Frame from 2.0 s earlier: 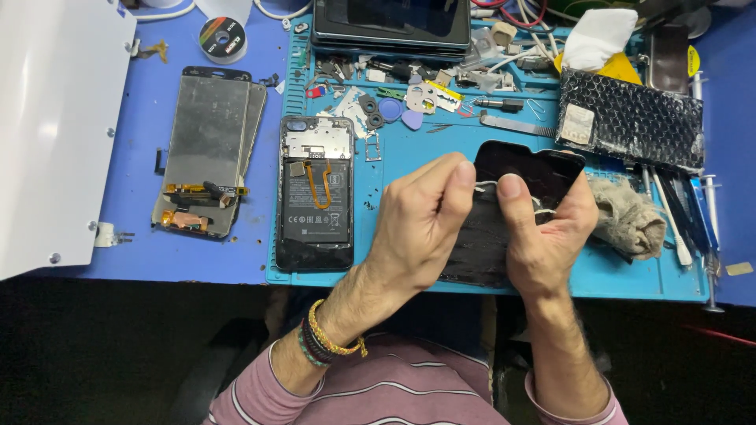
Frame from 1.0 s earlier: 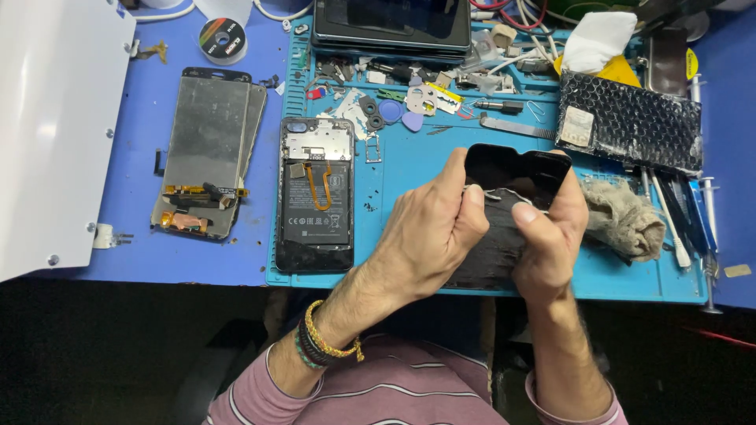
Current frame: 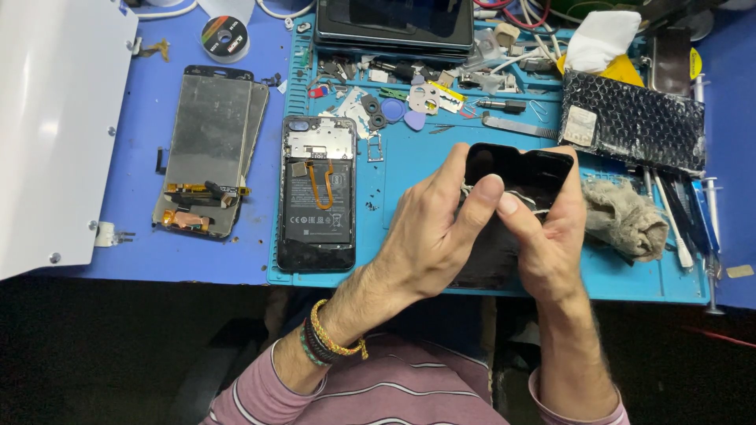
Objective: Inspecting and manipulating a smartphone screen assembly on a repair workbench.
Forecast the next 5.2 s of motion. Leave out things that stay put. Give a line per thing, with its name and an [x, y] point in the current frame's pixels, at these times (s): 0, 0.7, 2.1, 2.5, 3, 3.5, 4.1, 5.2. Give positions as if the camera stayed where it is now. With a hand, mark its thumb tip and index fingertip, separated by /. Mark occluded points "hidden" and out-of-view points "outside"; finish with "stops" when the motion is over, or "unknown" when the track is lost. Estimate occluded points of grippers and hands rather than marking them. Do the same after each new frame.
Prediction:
left hand: [483, 186]/[483, 182] [489, 187]/[487, 176] [496, 181]/[496, 170] [519, 184]/[502, 172] [506, 192]/[496, 168] [520, 184]/[503, 165] [500, 194]/[498, 168] [508, 196]/[491, 172]
right hand: [506, 196]/[528, 173] [528, 178]/[516, 160] [524, 194]/[506, 169] [526, 201]/[508, 158] [524, 189]/[502, 191] [524, 201]/[504, 153] [521, 195]/[500, 166] [526, 200]/[500, 197]

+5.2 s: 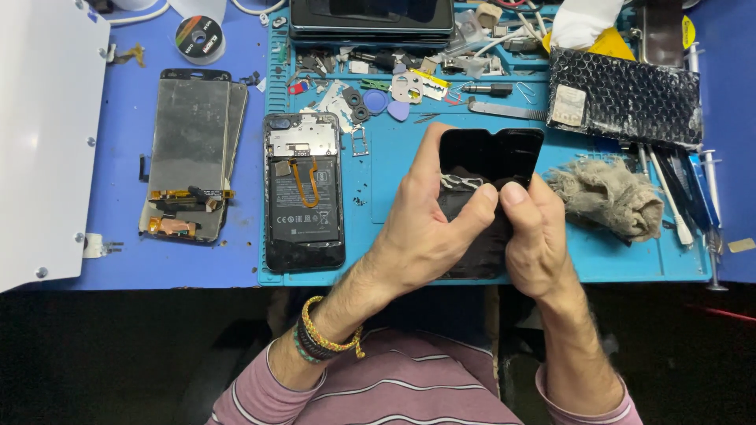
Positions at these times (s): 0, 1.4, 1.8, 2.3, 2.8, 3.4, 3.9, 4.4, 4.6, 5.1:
black smartphone screen panel: [482, 203] [484, 202] [478, 199] [482, 203] [467, 195] [461, 195] [461, 194] [469, 197] [482, 201] [466, 199]
left hand: [491, 186]/[473, 161] [496, 178]/[488, 150] [494, 172]/[487, 144] [493, 170]/[489, 152] [476, 162]/[462, 153] [471, 160]/[453, 152] [464, 154]/[466, 146] [492, 181]/[479, 137] [493, 179]/[490, 145] [481, 176]/[472, 139]
right hand: [514, 188]/[489, 185] [531, 212]/[486, 189] [509, 179]/[473, 156] [515, 218]/[478, 179] [514, 186]/[508, 194] [526, 164]/[520, 173] [482, 182]/[482, 173] [485, 187]/[538, 127] [489, 196]/[523, 150] [511, 176]/[507, 211]

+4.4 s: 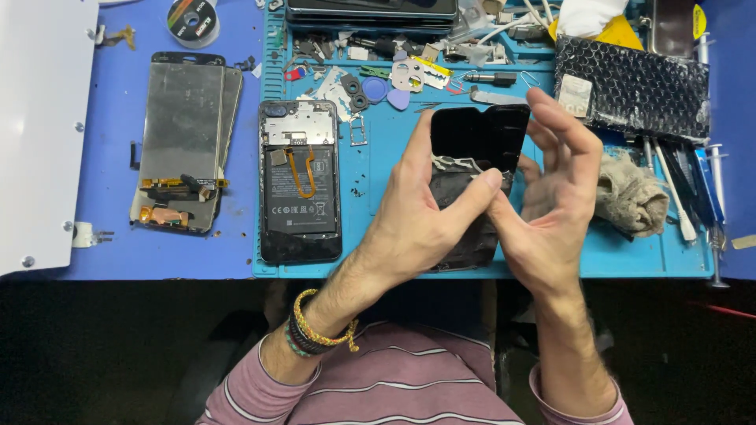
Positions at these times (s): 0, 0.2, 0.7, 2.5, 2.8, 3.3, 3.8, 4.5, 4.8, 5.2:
right hand: [486, 178]/[543, 115] [489, 187]/[526, 139] [513, 166]/[507, 203] [500, 183]/[482, 166] [502, 184]/[490, 178] [503, 169]/[492, 185] [497, 196]/[468, 155] [504, 186]/[466, 168] [504, 174]/[514, 208] [524, 184]/[488, 200]

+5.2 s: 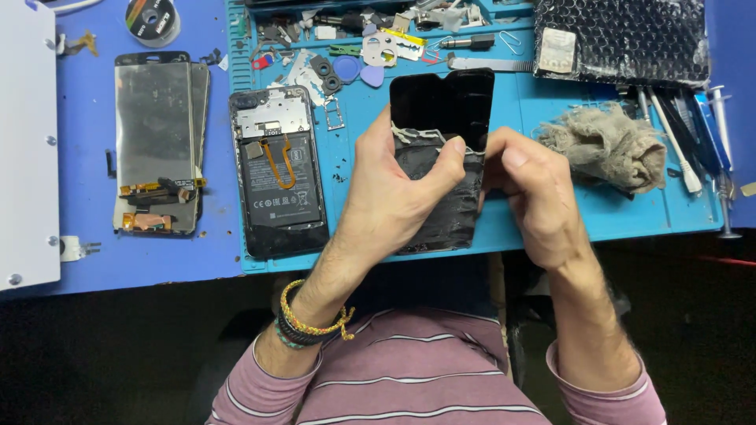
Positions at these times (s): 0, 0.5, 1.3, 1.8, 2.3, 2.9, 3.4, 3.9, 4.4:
left hand: [459, 141]/[442, 133] [461, 140]/[444, 132] [458, 142]/[446, 140] [457, 144]/[448, 138] [459, 143]/[441, 140] [459, 143]/[451, 136] [456, 139]/[450, 130] [467, 148]/[452, 137] [468, 145]/[452, 110]
right hand: [506, 154]/[472, 176] [488, 155]/[497, 182] [505, 114]/[497, 142] [515, 129]/[491, 130] [506, 147]/[488, 141] [503, 117]/[502, 146] [479, 163]/[477, 171] [463, 191]/[473, 166] [483, 154]/[492, 181]

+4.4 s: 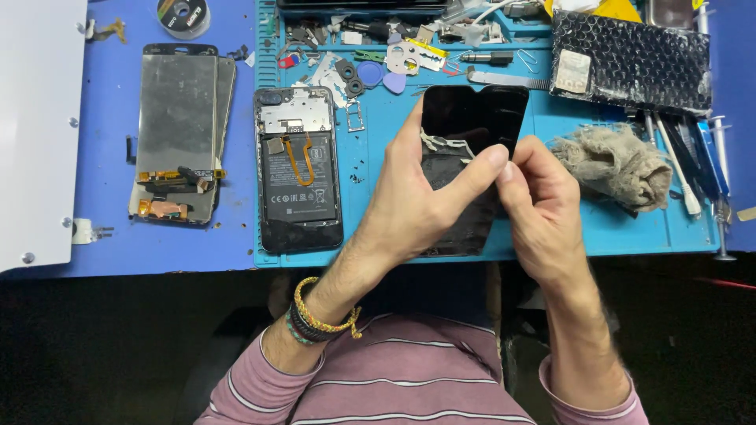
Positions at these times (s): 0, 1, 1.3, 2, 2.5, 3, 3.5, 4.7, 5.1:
left hand: [497, 152]/[481, 119] [480, 151]/[463, 114] [469, 164]/[445, 111] [478, 158]/[458, 122] [500, 162]/[468, 127] [480, 165]/[463, 119] [491, 164]/[468, 120] [461, 171]/[462, 131] [480, 160]/[446, 120]
right hand: [503, 163]/[510, 189] [497, 175]/[491, 175] [505, 158]/[473, 150] [513, 168]/[464, 150] [499, 175]/[476, 178] [498, 171]/[501, 204] [506, 192]/[467, 178] [493, 178]/[497, 208] [490, 188]/[464, 156]

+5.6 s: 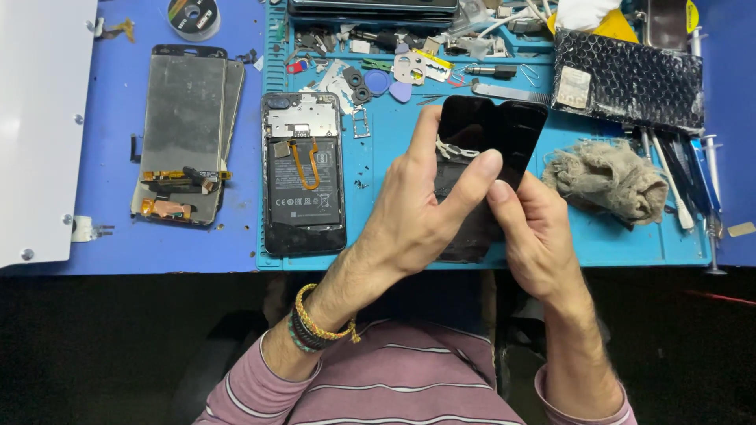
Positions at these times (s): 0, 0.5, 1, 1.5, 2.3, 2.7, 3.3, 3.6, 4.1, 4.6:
left hand: [491, 158]/[472, 135] [459, 163]/[452, 121] [467, 154]/[443, 121] [476, 151]/[457, 132] [458, 157]/[446, 129] [478, 154]/[443, 131] [471, 155]/[439, 125] [442, 162]/[440, 129] [446, 148]/[447, 133] [442, 142]/[451, 125]
right hand: [496, 188]/[475, 174] [505, 190]/[475, 169] [497, 192]/[470, 160] [505, 197]/[476, 158] [505, 195]/[470, 161] [506, 202]/[477, 160] [505, 200]/[473, 167] stops

